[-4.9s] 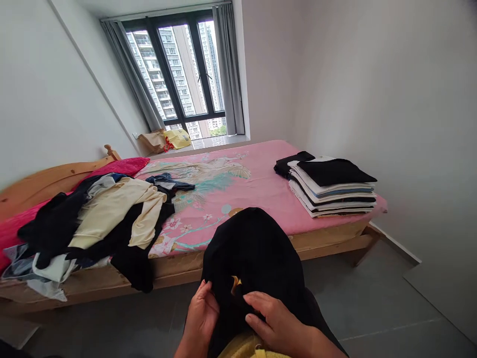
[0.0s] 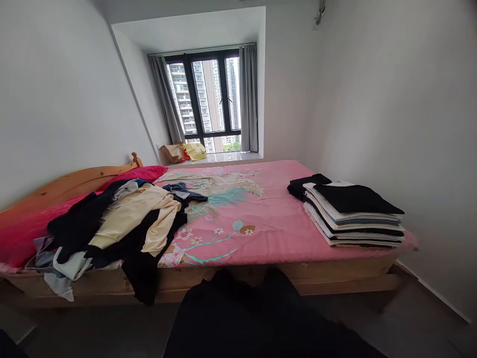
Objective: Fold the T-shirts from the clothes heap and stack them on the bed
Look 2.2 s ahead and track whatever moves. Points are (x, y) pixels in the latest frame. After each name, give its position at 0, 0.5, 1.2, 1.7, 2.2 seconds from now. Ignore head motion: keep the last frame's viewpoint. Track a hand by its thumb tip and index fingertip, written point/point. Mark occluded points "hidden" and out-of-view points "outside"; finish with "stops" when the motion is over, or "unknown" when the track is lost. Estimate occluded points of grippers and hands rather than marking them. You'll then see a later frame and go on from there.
black T-shirt with orange print: hidden (271, 318) (266, 262) (266, 262) (270, 262)

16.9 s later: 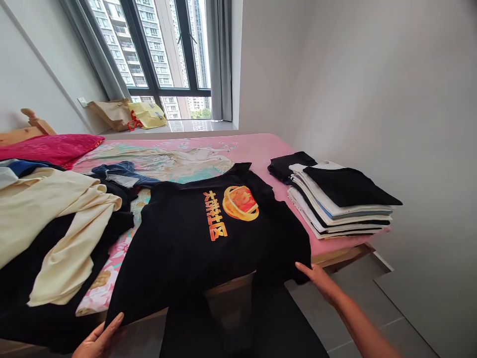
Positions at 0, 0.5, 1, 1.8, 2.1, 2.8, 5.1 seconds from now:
black T-shirt with orange print: (211, 239) (197, 229) (194, 229) (204, 232) (202, 233) (204, 236) (225, 119)
right hand: (297, 264)/(292, 263) (310, 215)/(307, 214) (283, 212)/(284, 204) (320, 265)/(320, 263) (292, 231)/(297, 219) (303, 285)/(294, 281) (357, 43)/(332, 53)

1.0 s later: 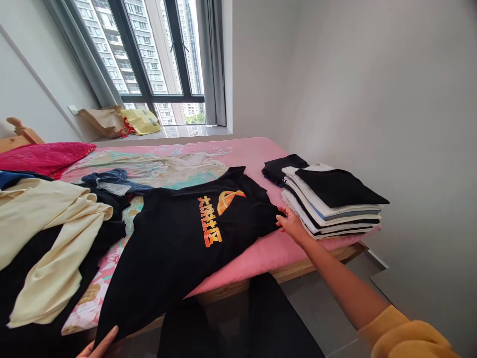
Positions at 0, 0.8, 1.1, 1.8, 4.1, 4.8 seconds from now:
black T-shirt with orange print: (188, 237) (198, 239) (197, 239) (199, 243) (214, 126) (216, 193)
left hand: (106, 314)/(115, 316) (115, 330)/(117, 327) unknown
right hand: (277, 215)/(277, 207) (315, 266)/(315, 265) (286, 233)/(290, 222) (299, 288)/(290, 284) (335, 54)/(313, 63) (279, 211)/(280, 212)

